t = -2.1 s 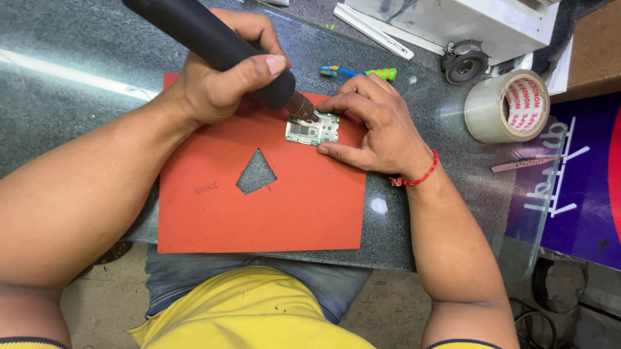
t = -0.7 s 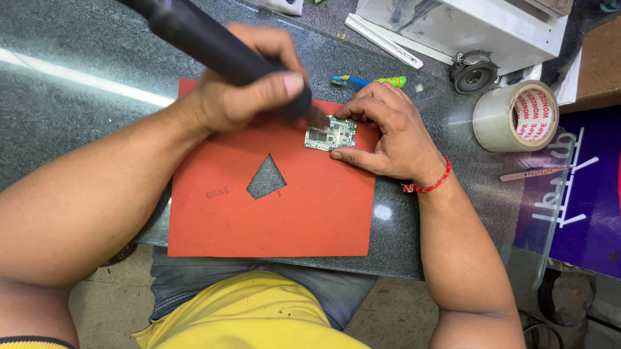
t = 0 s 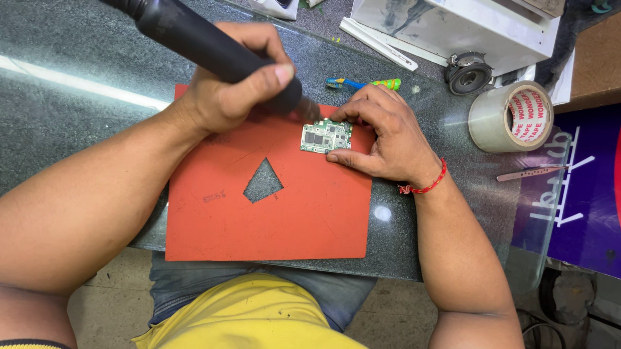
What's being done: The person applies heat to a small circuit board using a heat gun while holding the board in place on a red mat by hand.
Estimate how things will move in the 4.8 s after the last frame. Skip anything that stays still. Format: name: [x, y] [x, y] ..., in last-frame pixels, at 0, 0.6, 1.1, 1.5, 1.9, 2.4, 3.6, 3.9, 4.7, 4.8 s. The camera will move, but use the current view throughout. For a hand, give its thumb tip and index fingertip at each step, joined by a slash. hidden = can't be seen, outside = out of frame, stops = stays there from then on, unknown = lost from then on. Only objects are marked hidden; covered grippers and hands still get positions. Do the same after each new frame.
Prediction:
black heat gun: [223, 56] [223, 57] [227, 66] [229, 72] [229, 76] [228, 71] [222, 75] [224, 77] [234, 69] [227, 63]
left hand: [288, 80]/[282, 84] [285, 74]/[281, 82] [285, 91]/[284, 94] [285, 98]/[284, 96] [285, 101]/[282, 98] [283, 104]/[285, 104] [282, 106]/[284, 106] [285, 107]/[287, 105] [287, 104]/[292, 106] [288, 95]/[295, 96]

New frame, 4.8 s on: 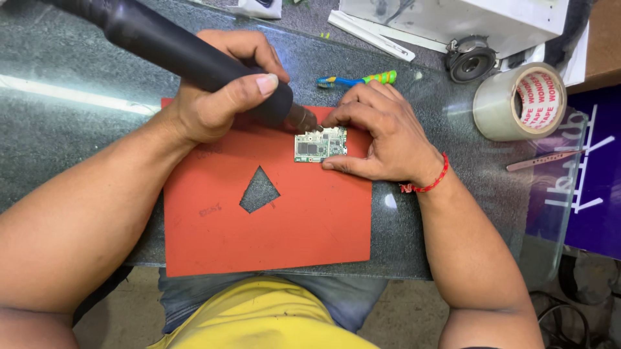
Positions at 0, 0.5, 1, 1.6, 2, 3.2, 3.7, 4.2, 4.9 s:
black heat gun: [202, 66] [206, 69] [205, 83] [206, 90] [218, 72] [233, 70] [205, 80] [196, 67] [207, 81]
left hand: [267, 96]/[278, 96] [265, 93]/[275, 99] [268, 101]/[275, 95] [271, 110]/[277, 104] [278, 103]/[282, 98] [278, 106]/[277, 103] [269, 106]/[273, 103] [264, 95]/[272, 96] [266, 111]/[272, 107]

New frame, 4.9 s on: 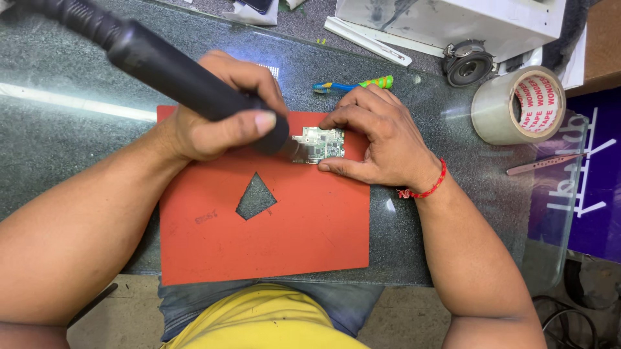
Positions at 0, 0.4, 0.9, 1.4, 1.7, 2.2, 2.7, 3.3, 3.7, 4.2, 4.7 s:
black heat gun: [202, 91] [197, 84] [186, 70] [206, 92] [198, 83] [197, 85] [209, 95] [204, 102] [204, 106] [197, 89] [196, 99]
left hand: [263, 121]/[270, 116] [266, 111]/[272, 107] [261, 96]/[266, 98] [269, 122]/[275, 111] [265, 112]/[269, 110] [265, 115]/[270, 110] [270, 125]/[276, 110] [266, 133]/[273, 124] [266, 137]/[270, 128] [265, 114]/[267, 110] [261, 120]/[266, 115]

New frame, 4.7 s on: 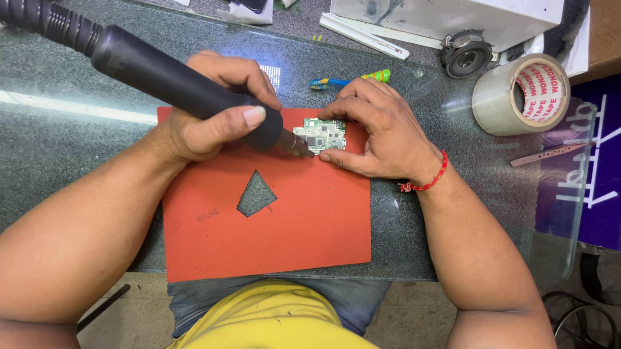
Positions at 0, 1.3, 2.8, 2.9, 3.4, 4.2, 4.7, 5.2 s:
black heat gun: [192, 93] [173, 113] [164, 109] [160, 95] [166, 91] [172, 108] [176, 110] [178, 112]
left hand: [256, 112]/[264, 107] [234, 123]/[244, 110] [229, 128]/[242, 117] [226, 116]/[238, 111] [231, 109]/[241, 105] [235, 125]/[244, 114] [240, 124]/[246, 114] [240, 125]/[250, 114]

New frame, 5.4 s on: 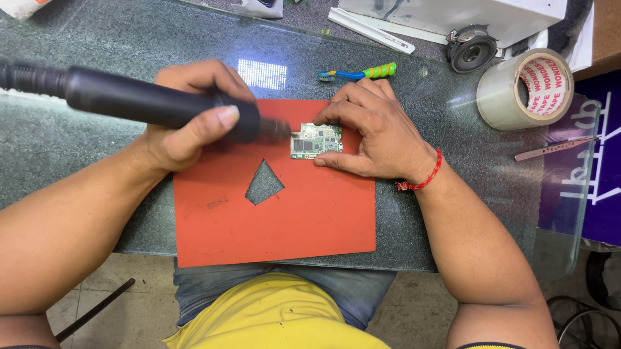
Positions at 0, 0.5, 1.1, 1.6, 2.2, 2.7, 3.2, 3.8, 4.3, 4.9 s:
black heat gun: [167, 107] [170, 103] [181, 114] [180, 115] [177, 126] [176, 132] [174, 125] [169, 116] [169, 112] [165, 101]
left hand: [236, 129]/[245, 116] [238, 121]/[246, 107] [241, 123]/[250, 103] [240, 128]/[250, 108] [236, 145]/[248, 124] [238, 146]/[248, 121] [236, 137]/[244, 117] [235, 139]/[246, 117] [236, 132]/[245, 113] [231, 121]/[243, 106]

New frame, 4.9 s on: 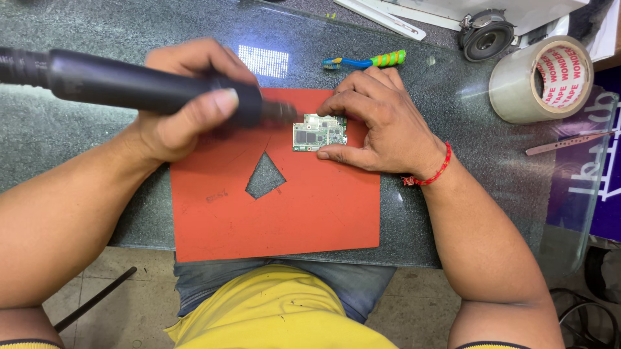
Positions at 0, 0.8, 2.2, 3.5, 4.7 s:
black heat gun: [160, 91] [172, 107] [177, 111] [170, 100] [173, 129]
left hand: [231, 111]/[243, 95] [238, 114]/[246, 94] [242, 118]/[248, 97] [240, 117]/[246, 96] [243, 135]/[253, 106]

